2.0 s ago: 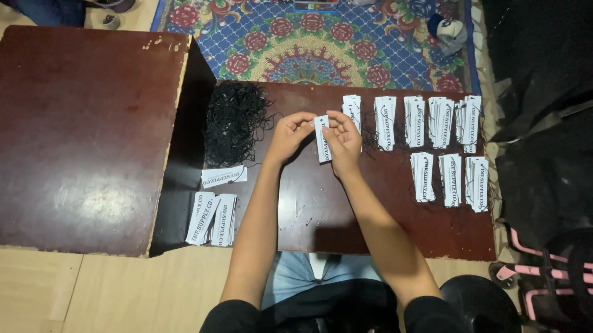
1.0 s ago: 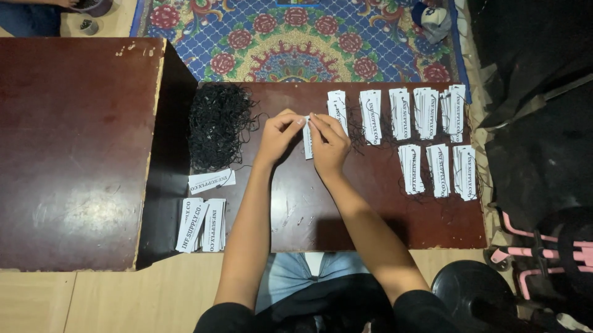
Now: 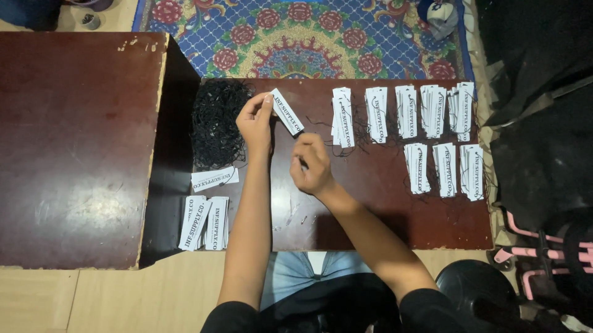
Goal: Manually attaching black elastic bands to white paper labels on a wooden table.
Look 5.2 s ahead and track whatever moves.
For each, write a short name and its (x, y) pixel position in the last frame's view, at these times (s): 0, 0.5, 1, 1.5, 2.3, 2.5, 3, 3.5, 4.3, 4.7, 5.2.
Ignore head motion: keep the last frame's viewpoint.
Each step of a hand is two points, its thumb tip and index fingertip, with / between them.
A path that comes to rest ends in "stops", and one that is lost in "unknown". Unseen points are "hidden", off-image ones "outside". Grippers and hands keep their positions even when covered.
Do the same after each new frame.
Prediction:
white paper label: (287, 112) (294, 114) (335, 119) (383, 174) stops
black elastic band: (278, 104) (287, 108) (333, 138) (380, 170) stops
black elastic band: hidden hidden hidden hidden hidden hidden hidden (297, 123) (301, 135) (305, 130) (304, 135)
left hand: (270, 97)/(269, 94) (278, 99)/(276, 95) (264, 94)/(274, 94) (264, 93)/(274, 96) (231, 97)/(250, 99) (260, 103)/(253, 91) (261, 112)/(260, 115) (294, 117)/(298, 121) (263, 104)/(272, 113) (302, 128)/(309, 118) (309, 133)/(312, 126)
right hand: (296, 155)/(294, 159) (292, 135)/(304, 123) (334, 141)/(343, 136) (378, 190)/(387, 190) (295, 163)/(296, 151) (283, 146)/(286, 140) (285, 140)/(286, 142) (297, 129)/(297, 126) (326, 129)/(318, 133) (311, 124)/(311, 143) (308, 123)/(309, 147)

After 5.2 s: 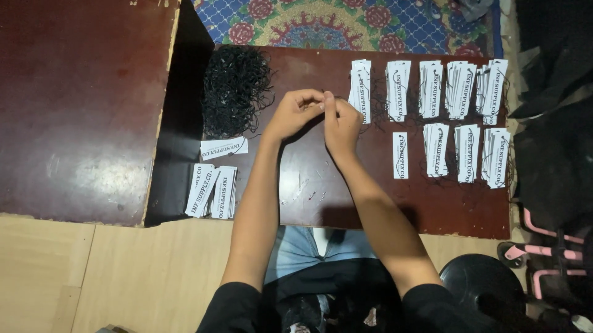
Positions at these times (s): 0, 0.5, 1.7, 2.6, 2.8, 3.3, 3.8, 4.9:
white paper label: (224, 148) (224, 148) (219, 123) (329, 110) (328, 113) (334, 108) (337, 103) (318, 90)
black elastic band: (322, 106) (321, 100) (321, 97) (322, 98) (320, 97) (325, 95) (326, 93) (307, 101)
left hand: (327, 106)/(332, 98) (319, 89)/(321, 88) (319, 87)/(321, 86) (323, 92)/(325, 88) (326, 93)/(328, 88) (327, 93)/(329, 88) (323, 90)/(329, 88) (304, 76)/(307, 75)
right hand: (328, 92)/(326, 120) (229, 149)/(232, 146) (239, 126)/(235, 123) (334, 95)/(337, 82) (332, 95)/(338, 80) (335, 95)/(339, 85) (334, 98)/(334, 88) (310, 144)/(309, 147)

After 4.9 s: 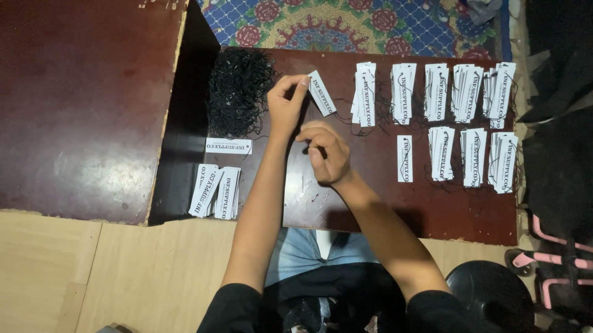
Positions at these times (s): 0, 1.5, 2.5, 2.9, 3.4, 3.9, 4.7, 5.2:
white paper label: (321, 93) (361, 112) (391, 147) (402, 160) stops
black elastic band: (309, 104) hidden hidden (400, 157) stops
black elastic band: hidden hidden hidden hidden (269, 110) (303, 92) (293, 101) (302, 101)
left hand: (307, 78)/(309, 78) (304, 73)/(313, 72) (294, 69)/(301, 67) (281, 66)/(290, 64) (205, 82)/(239, 73) (294, 74)/(298, 103) (250, 69)/(256, 65) (272, 69)/(279, 69)
right hand: (311, 146)/(310, 150) (355, 123)/(361, 117) (378, 148)/(395, 139) (342, 138)/(348, 128) (274, 123)/(270, 119) (313, 89)/(309, 90) (324, 90)/(321, 93) (327, 96)/(322, 97)

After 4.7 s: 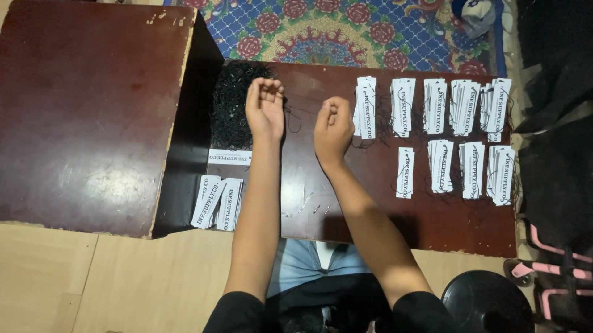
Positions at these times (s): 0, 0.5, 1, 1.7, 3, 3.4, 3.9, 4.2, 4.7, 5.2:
white paper label: (231, 157) (231, 157) (231, 157) (231, 157) (242, 141) (299, 80) (244, 84) (217, 119) (302, 124) (323, 126)
black elastic band: (298, 115) (308, 115) (329, 108) (318, 103) (320, 99) (321, 98) (321, 97) (321, 97) (324, 97) (329, 97)
left hand: (257, 83)/(263, 79) (278, 83)/(285, 83) (322, 102)/(324, 99) (310, 94)/(314, 96) (314, 91)/(316, 91) (313, 92)/(311, 97) (305, 95)/(307, 94) (311, 103)/(310, 90) (322, 117)/(323, 91) (328, 99)/(330, 94)
right hand: (329, 104)/(326, 107) (333, 110)/(327, 111) (295, 123)/(291, 124) (239, 166)/(240, 150) (266, 134)/(264, 133) (308, 95)/(311, 93) (265, 97)/(268, 92) (237, 122)/(240, 116) (311, 112)/(314, 91) (330, 105)/(334, 89)

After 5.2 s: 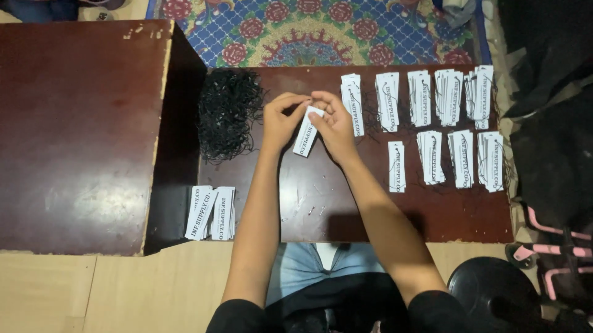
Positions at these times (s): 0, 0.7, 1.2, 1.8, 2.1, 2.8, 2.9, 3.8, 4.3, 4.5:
white paper label: (308, 131) (324, 128) (323, 128) (322, 129) (311, 117) (305, 108) (309, 111) (399, 159) stops
black elastic band: (310, 102) (313, 108) (315, 108) (318, 108) (307, 107) (295, 101) (301, 103) (399, 154) stops
left hand: (310, 104)/(311, 99) (320, 113)/(322, 107) (322, 110)/(325, 106) (316, 106)/(321, 110) (301, 98)/(303, 97) (289, 92)/(289, 89) (297, 93)/(295, 90) (280, 85)/(290, 87) stops
right hand: (312, 110)/(314, 93) (319, 107)/(324, 95) (320, 107)/(323, 92) (324, 107)/(324, 110) (311, 118)/(312, 123) (306, 119)/(314, 112) (304, 118)/(316, 107) (392, 168)/(404, 159) (403, 165)/(412, 156) (399, 166)/(408, 157)

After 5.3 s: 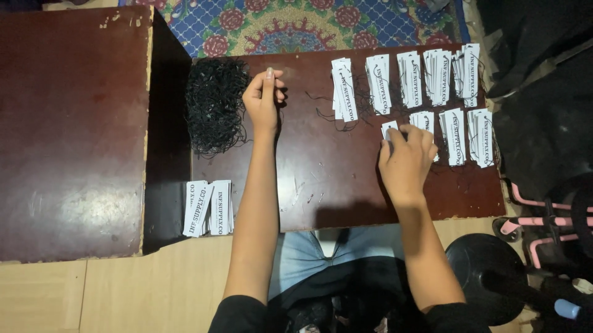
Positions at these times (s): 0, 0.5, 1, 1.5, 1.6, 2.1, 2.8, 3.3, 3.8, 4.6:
black elastic band: hidden hidden (266, 109) (299, 92) (299, 88) (300, 97) (287, 114) (306, 102) (312, 95) (321, 99)
left hand: (270, 72)/(281, 72) (268, 71)/(278, 72) (200, 92)/(236, 84) (287, 80)/(300, 80) (291, 81)/(304, 84) (292, 81)/(291, 97) (252, 73)/(268, 93) (250, 74)/(264, 90) (293, 80)/(290, 80) (319, 106)/(324, 97)
right hand: (387, 143)/(391, 137) (385, 140)/(390, 137) (279, 127)/(277, 113) (291, 107)/(288, 105) (298, 101)/(295, 100) (309, 97)/(306, 90) (304, 106)/(299, 115) (341, 89)/(338, 80) (329, 90)/(325, 83) (326, 87)/(331, 85)

